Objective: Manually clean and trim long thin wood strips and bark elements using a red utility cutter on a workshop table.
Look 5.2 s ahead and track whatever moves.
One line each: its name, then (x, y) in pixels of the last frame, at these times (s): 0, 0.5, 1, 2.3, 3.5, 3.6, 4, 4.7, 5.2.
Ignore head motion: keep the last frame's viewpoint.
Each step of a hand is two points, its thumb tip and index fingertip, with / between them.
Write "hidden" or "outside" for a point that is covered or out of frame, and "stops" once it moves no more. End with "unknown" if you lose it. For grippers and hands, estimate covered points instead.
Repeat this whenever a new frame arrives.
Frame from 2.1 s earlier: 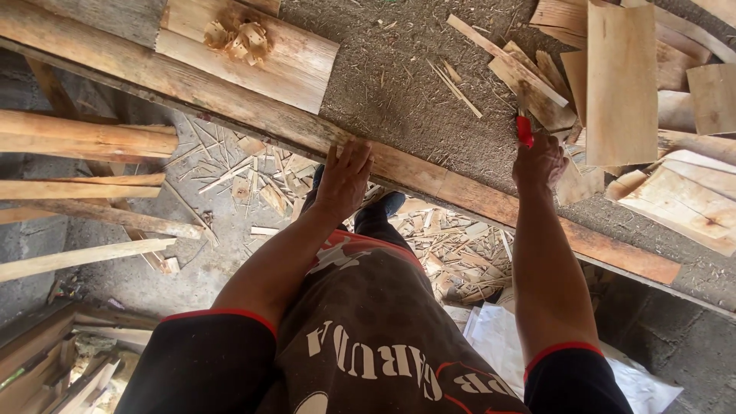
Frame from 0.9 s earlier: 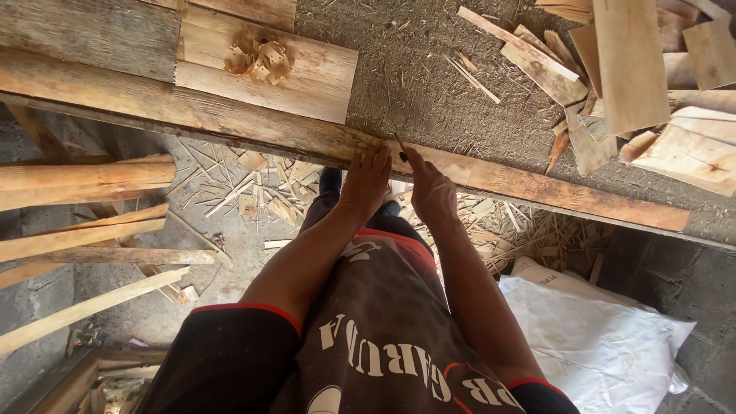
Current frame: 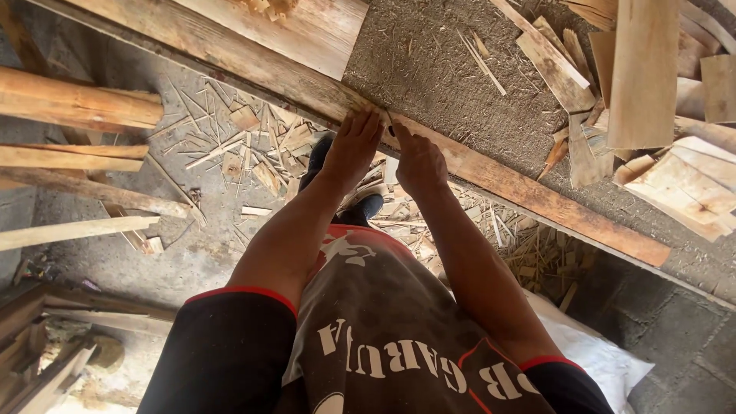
red utility cutter: (393, 130) (398, 143) (404, 153) (389, 121) (401, 146) (401, 146) (414, 138) (487, 162) (461, 152)
right hand: (409, 157)/(396, 122) (415, 168)/(401, 133) (422, 176)/(405, 145) (400, 135)/(393, 110) (412, 163)/(401, 139) (417, 172)/(402, 138) (426, 153)/(417, 133) (478, 189)/(472, 161) (459, 179)/(445, 155)

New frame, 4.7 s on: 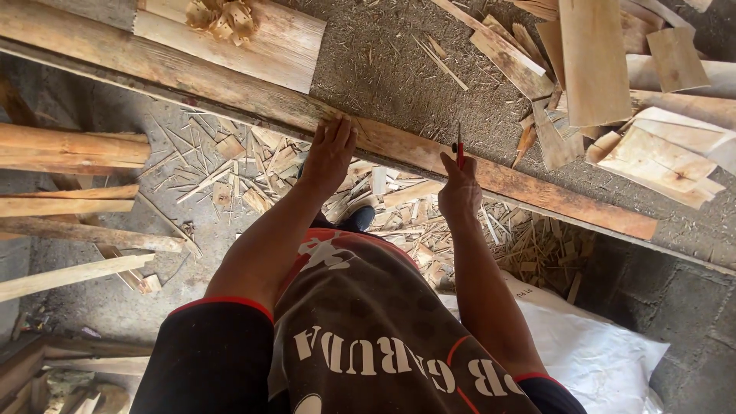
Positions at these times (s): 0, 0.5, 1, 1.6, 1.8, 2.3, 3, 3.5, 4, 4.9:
red utility cutter: (460, 154) (435, 148) (436, 150) (410, 147) (410, 150) (418, 159) (413, 145) (413, 147) (417, 149) (409, 147)
left hand: (346, 152)/(354, 125) (355, 160)/(355, 121) (389, 182)/(390, 137) (392, 187)/(388, 137) (392, 186)/(388, 136) (388, 183)/(388, 137) (386, 185)/(388, 135) (385, 185)/(388, 137) (383, 183)/(388, 137) (374, 173)/(385, 134)
right hand: (455, 181)/(445, 155) (437, 174)/(419, 153) (435, 172)/(420, 156) (425, 177)/(409, 140) (421, 171)/(407, 144) (427, 184)/(415, 152) (419, 158)/(409, 138) (420, 163)/(410, 141) (426, 166)/(412, 143) (416, 157)/(407, 137)

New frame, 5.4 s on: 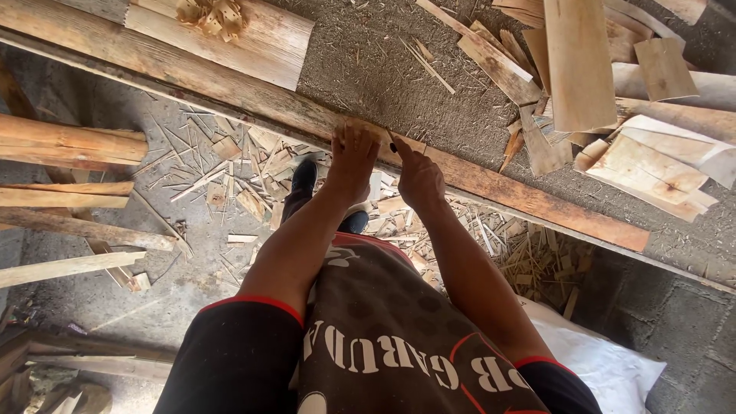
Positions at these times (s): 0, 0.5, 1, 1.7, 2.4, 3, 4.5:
red utility cutter: (394, 146) (394, 145) (393, 144) (404, 164) (475, 126) (500, 137) (500, 137)
small green cup: hidden hidden hidden hidden hidden outside (395, 131)
right hand: (406, 160)/(397, 138) (403, 158)/(396, 138) (404, 159)/(394, 137) (417, 186)/(405, 158) (474, 163)/(465, 120) (400, 41)/outside (394, 154)/(402, 108)

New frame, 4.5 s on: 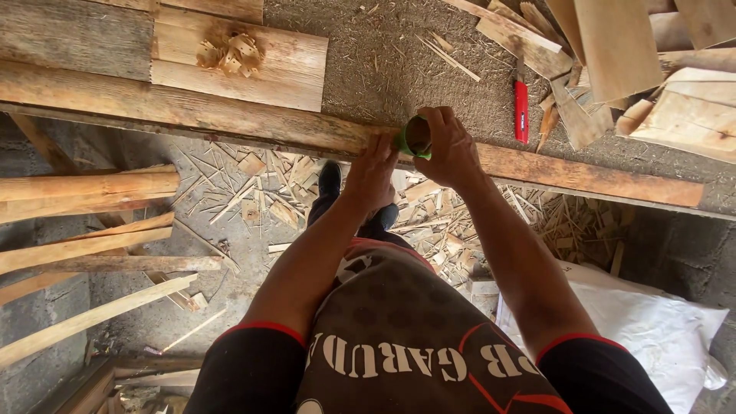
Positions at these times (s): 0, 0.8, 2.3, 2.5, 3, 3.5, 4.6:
small green cup: (416, 137) (408, 142) (403, 142) (403, 142) (405, 142) (419, 152) (424, 152)
left hand: (387, 182)/(392, 142) (374, 172)/(378, 168) (366, 174)/(357, 141) (361, 171)/(351, 141) (371, 178)/(368, 151) (380, 182)/(381, 149) (373, 190)/(374, 155)
right hand: (419, 160)/(420, 112) (408, 172)/(415, 110) (393, 173)/(407, 112) (392, 175)/(407, 112) (398, 171)/(409, 114) (414, 171)/(423, 124) (449, 197)/(480, 134)

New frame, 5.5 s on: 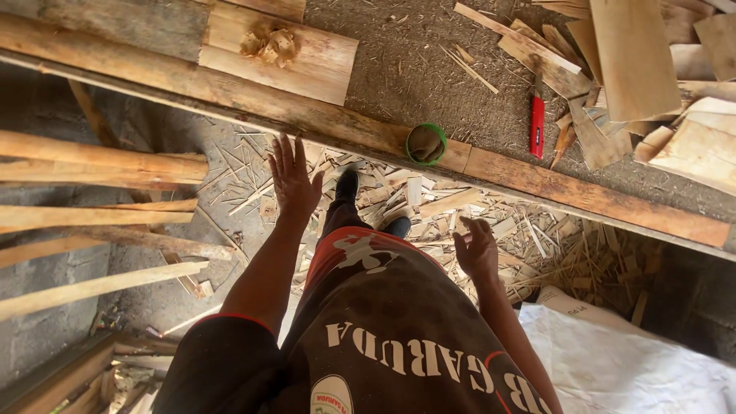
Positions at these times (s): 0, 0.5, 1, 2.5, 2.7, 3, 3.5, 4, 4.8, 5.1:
small piece of brown tape: hidden hidden (235, 35) (283, 59) (298, 74) (340, 96) (400, 126) (411, 137) (419, 138) (412, 137)
left hand: (324, 172)/(297, 137) (269, 111)/(267, 108) (236, 42)/(236, 35) (275, 56)/(275, 47) (299, 73)/(298, 65) (334, 94)/(331, 87) (397, 124)/(393, 109) (406, 136)/(396, 117) (404, 130)/(393, 126) (407, 135)/(403, 133)
right hand: (455, 233)/(461, 218) (456, 241)/(458, 227) (429, 213)/(434, 200) (296, 77)/(298, 61) (301, 76)/(306, 69) (348, 104)/(353, 109) (408, 131)/(411, 131) (429, 148)/(438, 141) (429, 142)/(445, 138) (424, 138)/(438, 131)

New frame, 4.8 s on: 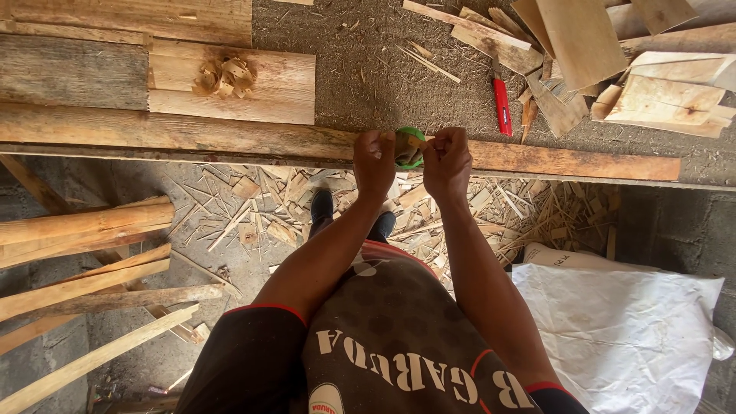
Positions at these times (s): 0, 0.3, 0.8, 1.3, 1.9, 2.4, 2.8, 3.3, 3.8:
small piece of brown tape: (412, 140) (405, 141) (398, 142) (403, 142) (424, 143) (472, 170) (443, 166) (444, 162) (445, 160)
left hand: (394, 136)/(381, 133) (398, 140)/(393, 138) (398, 141)/(395, 142) (396, 140)/(392, 143) (422, 142)/(421, 140) (447, 185)/(442, 177) (436, 201)/(437, 179) (436, 191)/(441, 169) (437, 190)/(445, 168)
right hand: (423, 143)/(439, 136) (418, 141)/(430, 131) (410, 140)/(426, 131) (423, 138)/(425, 134) (431, 141)/(432, 138) (465, 165)/(467, 164) (450, 161)/(453, 162) stops

